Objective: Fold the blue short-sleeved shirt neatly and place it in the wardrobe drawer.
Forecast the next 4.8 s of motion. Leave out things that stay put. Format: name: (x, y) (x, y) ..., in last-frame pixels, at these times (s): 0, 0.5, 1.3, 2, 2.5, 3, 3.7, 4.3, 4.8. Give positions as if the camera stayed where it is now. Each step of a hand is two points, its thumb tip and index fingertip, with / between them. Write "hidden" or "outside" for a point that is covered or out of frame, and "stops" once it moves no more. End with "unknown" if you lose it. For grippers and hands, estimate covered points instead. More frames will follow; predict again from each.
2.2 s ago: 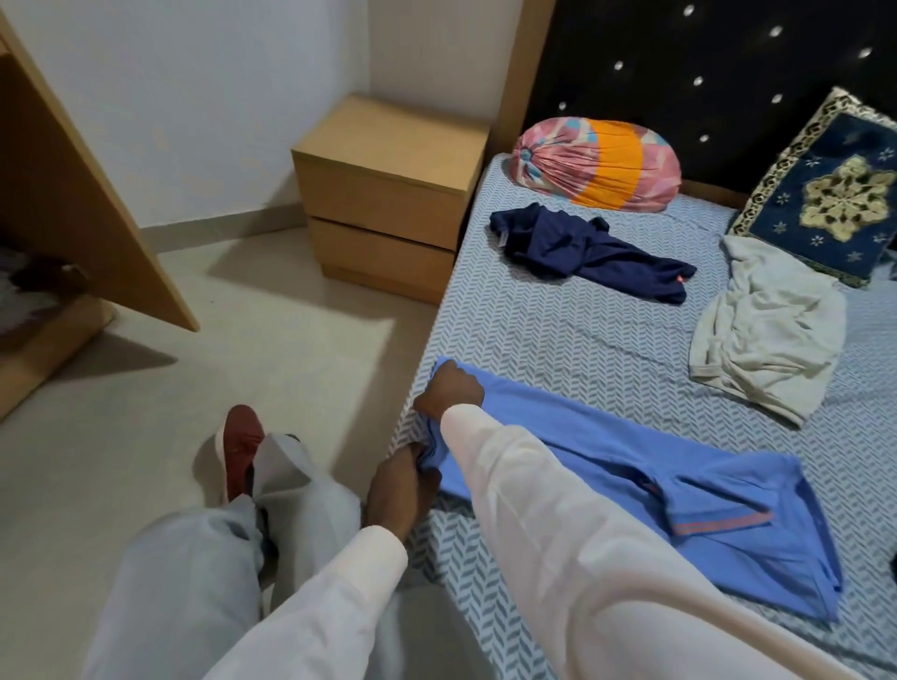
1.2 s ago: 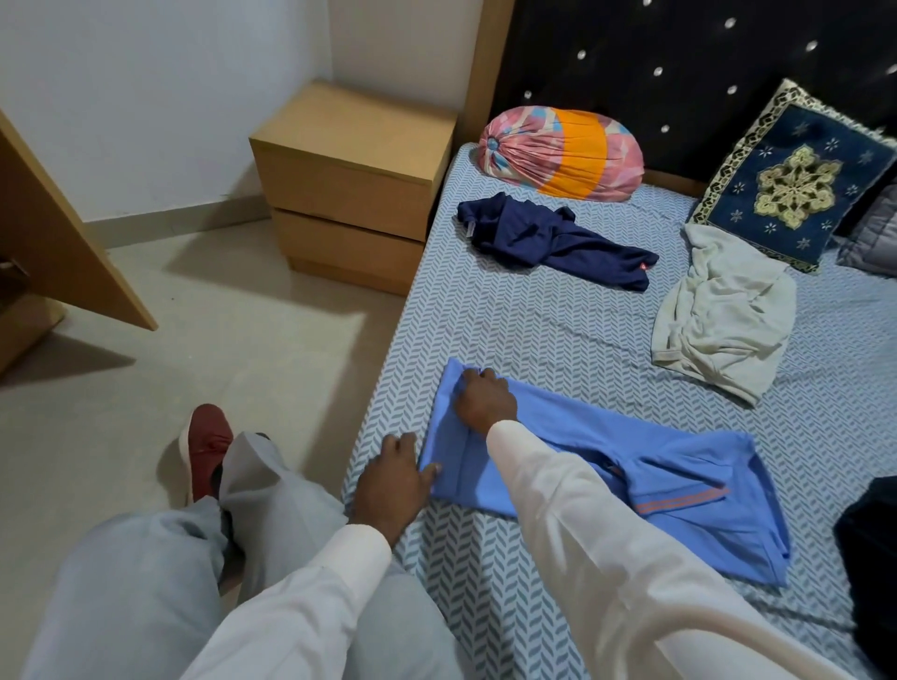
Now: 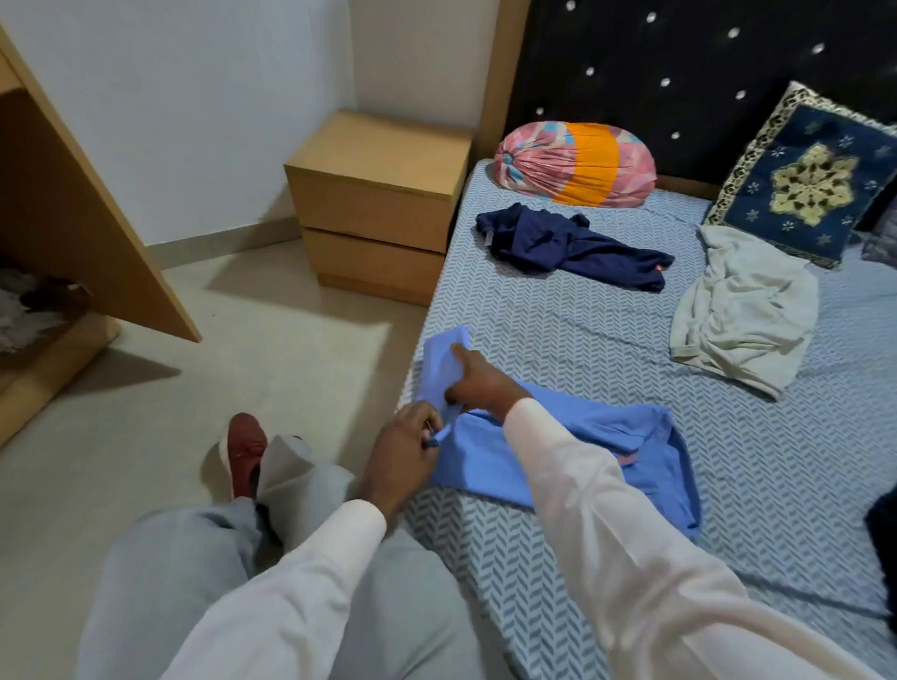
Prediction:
light blue polo shirt: (561, 435) (574, 448) (599, 458) (612, 459) (517, 422) (509, 445) (502, 442) (559, 434) (552, 505)
left hand: (424, 451)/(434, 436) (477, 497)/(488, 458) (507, 502)/(516, 473) (521, 479)/(513, 483) (415, 436)/(409, 430) (493, 475)/(487, 432) (550, 524)/(545, 493) (522, 458)/(519, 441) (499, 427)/(483, 425)
right hand: (449, 393)/(458, 348) (618, 443)/(618, 398) (663, 508)/(685, 453) (517, 420)/(540, 412) (447, 375)/(462, 359) (587, 420)/(570, 420) (606, 425)/(575, 422) (632, 408)/(629, 396) (646, 438)/(633, 437)

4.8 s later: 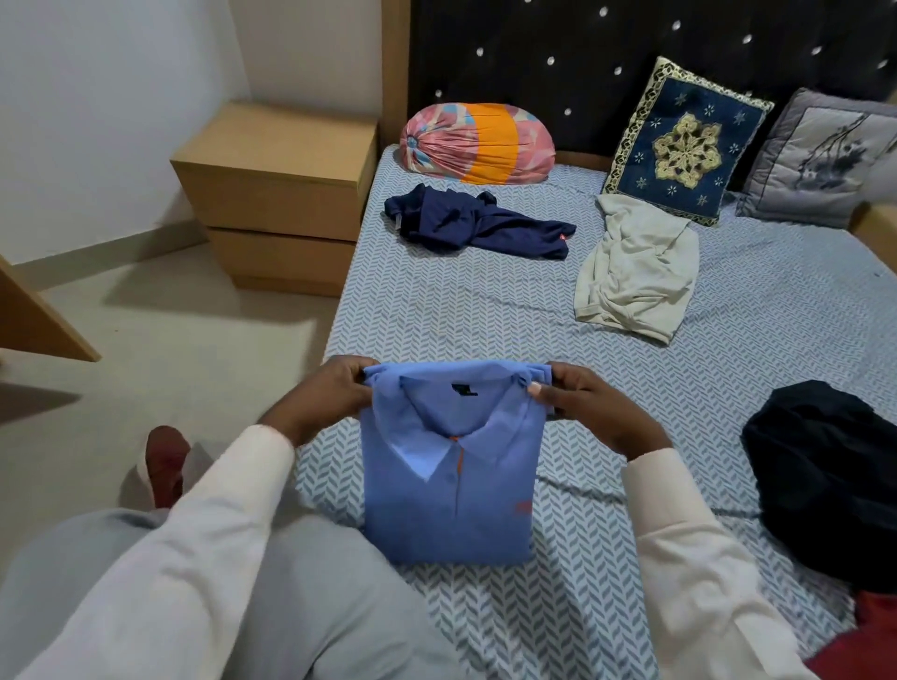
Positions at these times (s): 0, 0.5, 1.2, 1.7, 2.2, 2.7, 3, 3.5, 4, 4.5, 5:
left hand: (391, 394)/(381, 396) (412, 474)/(387, 469) (402, 432)/(390, 413) (398, 422)/(401, 411) (386, 397)/(385, 409) (411, 361)/(400, 361) (414, 362)/(410, 371) (415, 359)/(408, 369) (421, 373)/(412, 383) (419, 360)/(406, 368) (398, 370)/(400, 375)
right hand: (531, 386)/(523, 387) (483, 470)/(512, 479) (507, 401)/(510, 404) (508, 383)/(515, 385) (436, 426)/(435, 431) (433, 417)/(440, 419) (458, 359)/(458, 350) (454, 368)/(448, 372) (452, 367)/(460, 385) (473, 363)/(476, 363) (496, 374)/(496, 376)

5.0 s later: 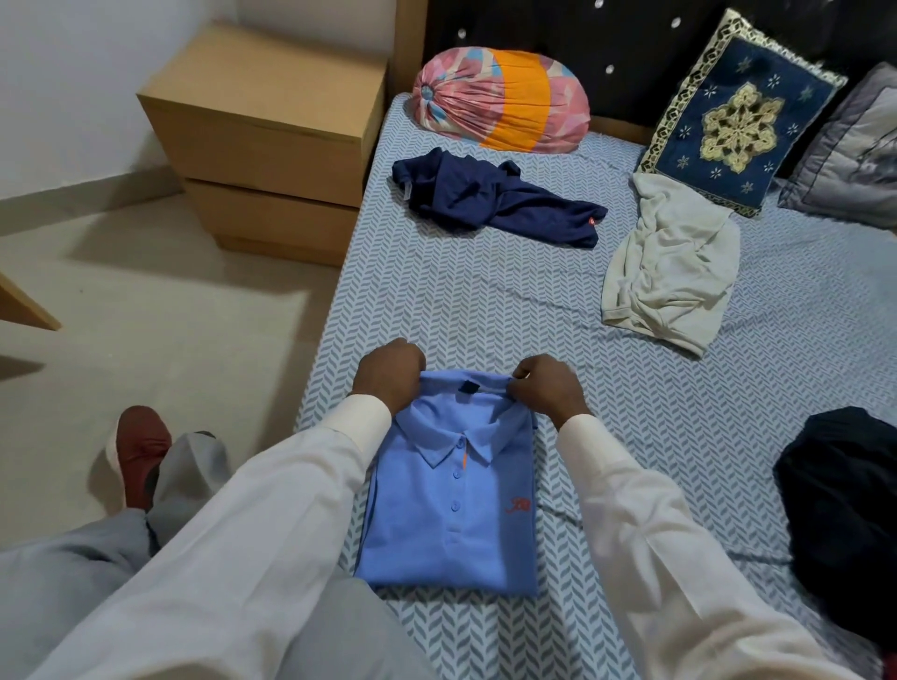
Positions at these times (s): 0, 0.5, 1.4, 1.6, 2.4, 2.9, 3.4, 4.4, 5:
light blue polo shirt: (453, 484) (454, 481) (460, 488) (457, 487) (456, 481) (457, 478) (458, 479) (46, 260) hidden
left hand: (404, 379)/(406, 386) (408, 375)/(398, 376) (422, 528)/(408, 489) (402, 552)/(372, 506) (399, 456)/(373, 464) (399, 466)/(388, 440) (406, 451)/(403, 400) outside/(24, 121) unknown
right hand: (516, 387)/(516, 389) (499, 399)/(527, 385) (449, 544)/(459, 502) (469, 559)/(482, 533) (501, 446)/(533, 448) (502, 474)/(526, 415) (501, 477)/(506, 415) (225, 306)/(268, 193) unknown

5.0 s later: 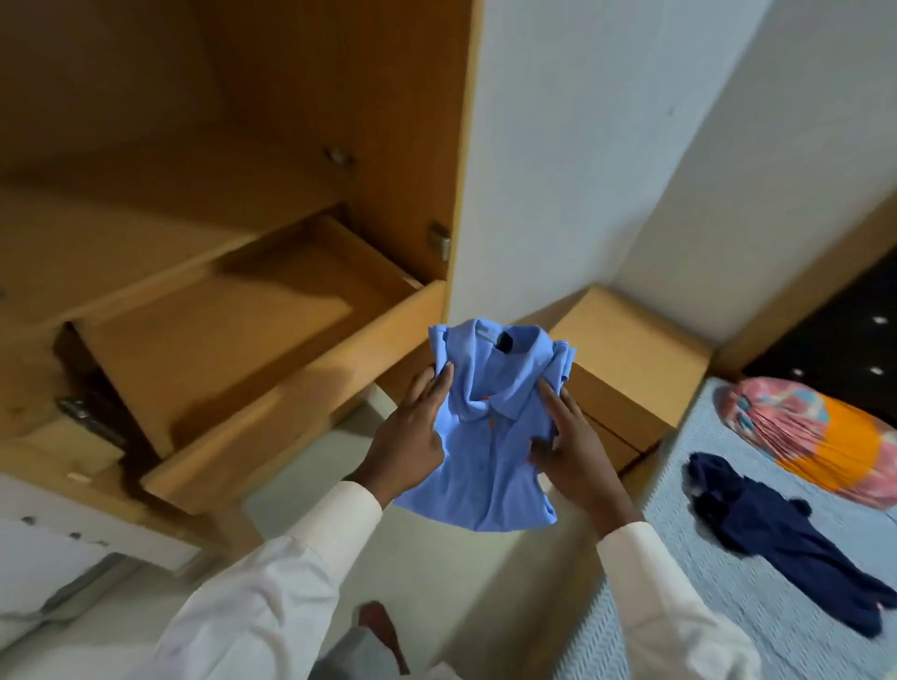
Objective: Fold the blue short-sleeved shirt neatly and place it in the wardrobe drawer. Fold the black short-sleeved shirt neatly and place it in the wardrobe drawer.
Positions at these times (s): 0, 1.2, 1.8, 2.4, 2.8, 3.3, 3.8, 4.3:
light blue polo shirt: (488, 428) (227, 354) (223, 366) (208, 369) (208, 369) hidden hidden hidden
left hand: (429, 433)/(448, 363) (183, 362)/(135, 337) (226, 414)/(215, 394) (258, 348)/(262, 339) (359, 456)/(369, 449) (457, 584)/(464, 582) (561, 620)/(565, 618) outside
right hand: (540, 443)/(538, 376) (262, 334)/(236, 300) (272, 395)/(252, 355) (303, 329)/(297, 307) (391, 445)/(385, 448) (489, 588)/(483, 585) (604, 664)/(600, 658) outside

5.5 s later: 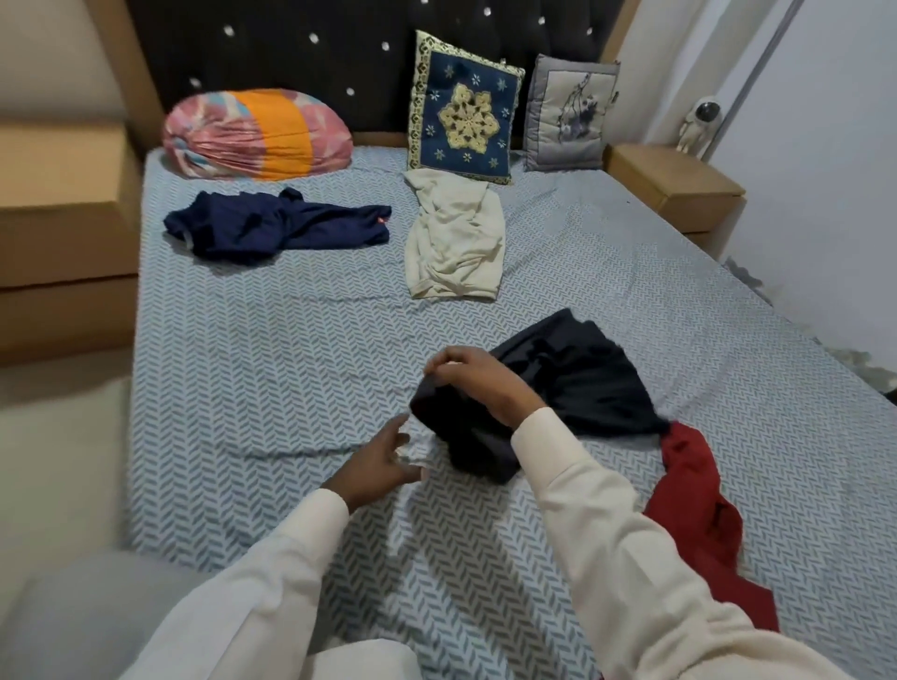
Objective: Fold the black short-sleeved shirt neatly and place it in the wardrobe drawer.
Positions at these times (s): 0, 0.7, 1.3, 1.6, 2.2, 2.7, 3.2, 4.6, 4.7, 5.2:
black short-sleeved shirt: (554, 386) (325, 411) (330, 399) (329, 399) (345, 394) (341, 381) (351, 368) (370, 343) (374, 367) (375, 381)
left hand: (433, 469)/(416, 413) (194, 318)/(216, 301) (276, 476)/(257, 425) (221, 485)/(227, 454) (188, 447)/(197, 436) (186, 467)/(176, 460) (190, 377)/(171, 355) (170, 386)/(185, 376) (204, 448)/(226, 435) (192, 467)/(217, 441)
right hand: (429, 379)/(425, 379) (264, 396)/(258, 368) (444, 424)/(461, 415) (374, 439)/(405, 400) (393, 304)/(382, 300) (379, 455)/(363, 424) (481, 456)/(484, 436) (544, 358)/(545, 346) (522, 416)/(536, 402) (322, 488)/(316, 448)

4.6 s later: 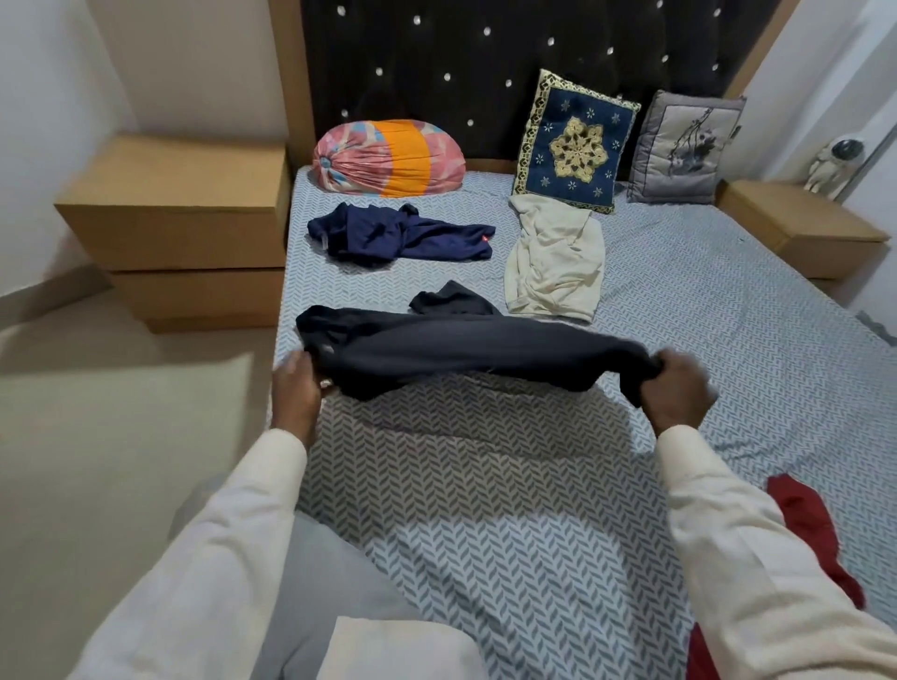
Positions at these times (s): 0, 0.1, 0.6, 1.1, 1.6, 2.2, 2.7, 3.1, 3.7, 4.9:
black short-sleeved shirt: (469, 348) (469, 372) (471, 384) (471, 382) (470, 384) (469, 386) (461, 375) (459, 359) (467, 389) (454, 401)
left hand: (319, 356)/(331, 350) (332, 414)/(351, 406) (323, 428)/(345, 409) (335, 398)/(322, 386) (332, 418)/(331, 404) (359, 431)/(352, 395) (292, 397)/(301, 384) (311, 349)/(317, 337) (313, 419)/(315, 417) (310, 471)/(308, 468)
right hand: (647, 382)/(649, 371) (615, 437)/(630, 428) (423, 468)/(420, 432) (399, 419)/(407, 426) (392, 432)/(399, 424) (376, 414)/(386, 425) (526, 448)/(529, 433) (622, 395)/(620, 368) (604, 489)/(613, 493) (521, 508)/(537, 498)

